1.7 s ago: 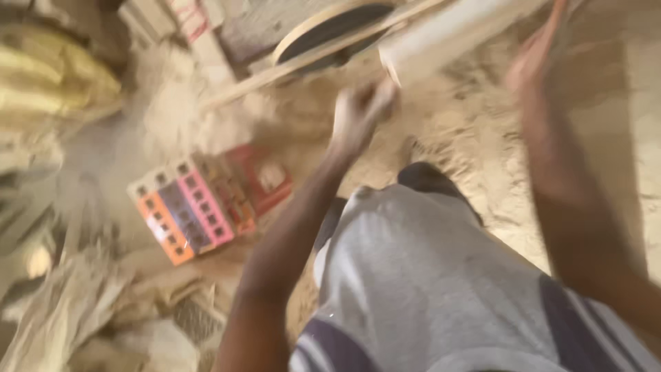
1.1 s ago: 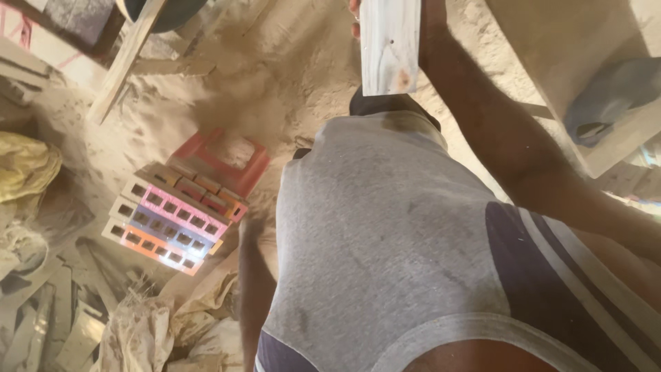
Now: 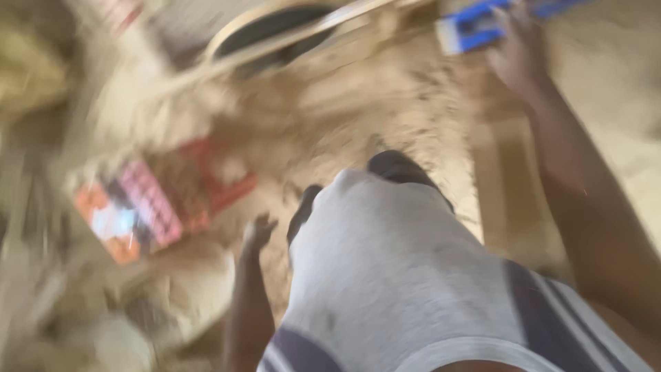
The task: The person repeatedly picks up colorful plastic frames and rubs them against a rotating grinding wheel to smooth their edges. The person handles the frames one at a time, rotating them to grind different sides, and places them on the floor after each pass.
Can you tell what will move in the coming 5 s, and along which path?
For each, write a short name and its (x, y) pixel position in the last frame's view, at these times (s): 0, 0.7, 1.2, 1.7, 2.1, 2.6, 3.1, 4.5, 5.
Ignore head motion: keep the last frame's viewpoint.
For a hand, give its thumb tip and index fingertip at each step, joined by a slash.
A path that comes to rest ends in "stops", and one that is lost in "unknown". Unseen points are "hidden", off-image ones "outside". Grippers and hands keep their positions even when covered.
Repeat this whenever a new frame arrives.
red frame with square holes and wooden sides: (144, 195) (141, 187) (179, 169) (275, 124) (317, 110) (271, 120) (275, 118) (241, 68) (236, 70)
left hand: (281, 212)/(266, 202) (175, 198)/(152, 195) (186, 179)/(197, 171) (294, 162)/(264, 143) (285, 63)/(306, 60) (227, 44)/(265, 56) (237, 47)/(273, 63) (173, 84)/(202, 92) (163, 65)/(198, 84)
right hand: (489, 48)/(493, 6) (396, 199)/(400, 190) (361, 189)/(369, 179) (281, 118)/(281, 96) (308, 66)/(310, 65) (229, 49)/(233, 48) (235, 51)/(239, 55) (297, 30)/(283, 38) unknown

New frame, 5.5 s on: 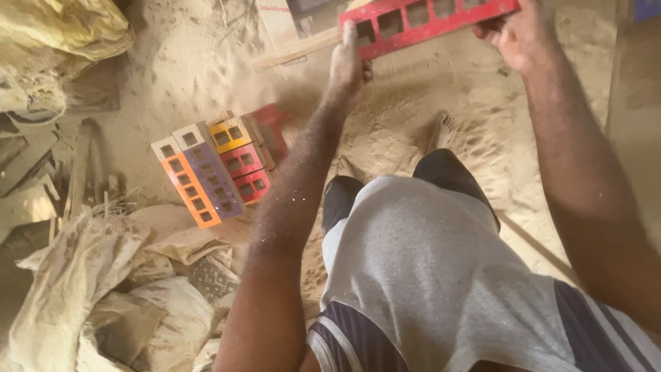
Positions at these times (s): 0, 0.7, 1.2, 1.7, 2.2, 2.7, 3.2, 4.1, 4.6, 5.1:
red frame with square holes and wooden sides: (430, 16) outside (398, 30) (354, 35) (449, 3) outside (430, 83) (429, 77) (484, 63) (415, 45)
left hand: (348, 8)/(373, 38) (468, 2)/(478, 5) (307, 34)/(332, 49) (274, 34)/(305, 56) (360, 7)/(383, 36) (483, 0)/outside (395, 12)/(422, 16) outside/(423, 30) (485, 7)/(483, 2) (333, 57)/(342, 57)
right hand: outside outside outside outside outside outside (437, 23)/(417, 24) (428, 1)/(404, 13) (516, 10)/outside outside

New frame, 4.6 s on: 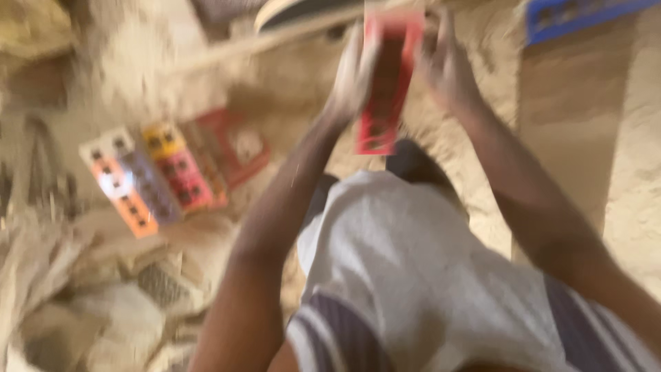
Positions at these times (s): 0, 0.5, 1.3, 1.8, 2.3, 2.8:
red frame with square holes and wooden sides: (386, 83) (323, 62) (256, 55) (314, 40) (378, 14) (465, 9)
left hand: (378, 31)/(386, 24) (241, 72)/(257, 70) (181, 47)/(221, 67) (235, 30)/(269, 52) (293, 8)/(314, 38) (370, 38)/(377, 32)
right hand: (403, 36)/(407, 15) (404, 25)/(379, 18) (307, 7)/(296, 24) outside/(355, 7) outside outside

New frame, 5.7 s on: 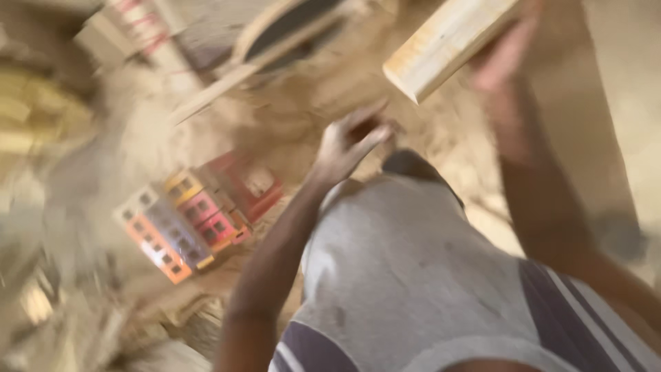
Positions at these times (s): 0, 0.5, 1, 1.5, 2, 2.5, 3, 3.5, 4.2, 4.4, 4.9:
red frame with square holes and wooden sides: (454, 37) (462, 112) (486, 63) (510, 15) (511, 13) stops
purple frame with square holes and wooden sides: (176, 229) (176, 229) (176, 229) (176, 229) (176, 229) (161, 222) (191, 177) (286, 124) (316, 98) (305, 112) (303, 108)
left hand: (378, 128)/(376, 113) (279, 231)/(268, 219) (321, 182)/(310, 175) (322, 197)/(309, 191) (223, 211)/(204, 210) (197, 226)/(165, 226) (190, 199)/(205, 184) (320, 172)/(296, 158) (268, 48)/(293, 54) (259, 49)/(285, 58) (254, 47)/(288, 62)
right hand: outside (532, 88)/(478, 78) unknown

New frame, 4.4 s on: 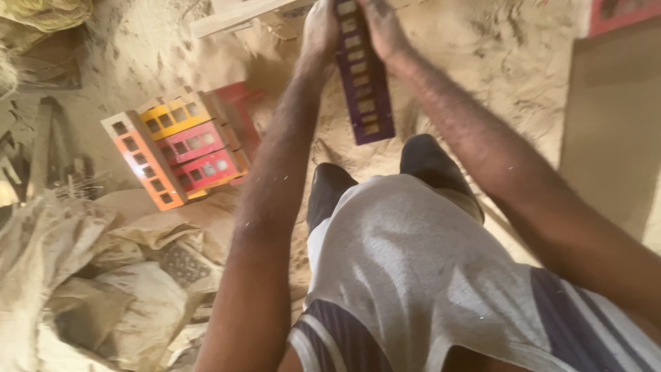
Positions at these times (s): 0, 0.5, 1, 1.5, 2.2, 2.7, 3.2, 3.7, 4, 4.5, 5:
purple frame with square holes and wooden sides: (362, 68) (362, 63) (395, 45) (457, 35) (291, 8) (321, 3) outside outside (461, 26) (358, 65) (367, 58)
left hand: outside outside outside (464, 16)/outside (201, 5)/(237, 13) outside/(271, 25) outside/(330, 8) outside (433, 3)/outside outside outside
right hand: outside outside outside (485, 9)/outside outside outside outside outside (493, 8)/outside outside outside

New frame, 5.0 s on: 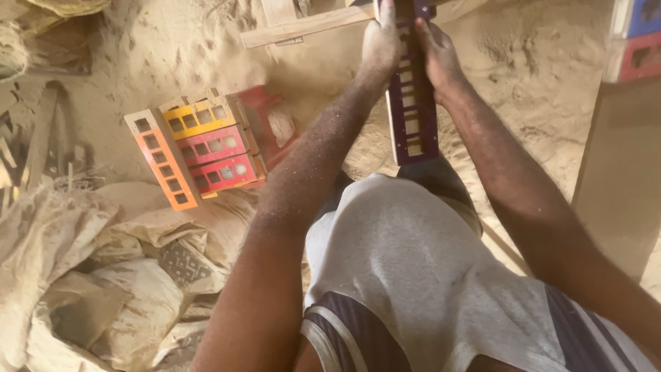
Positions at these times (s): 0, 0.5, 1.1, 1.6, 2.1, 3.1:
purple frame with square holes and wooden sides: (411, 81) (452, 74) (408, 36) (342, 32) (396, 21) outside
left hand: outside/(414, 15) outside/(446, 12) (324, 51)/(336, 55) (255, 16)/(286, 35) (312, 6)/(338, 39) outside/(465, 4)
right hand: (414, 2)/(393, 8) (474, 3)/(450, 7) (514, 9)/(479, 3) outside outside outside/(619, 11)

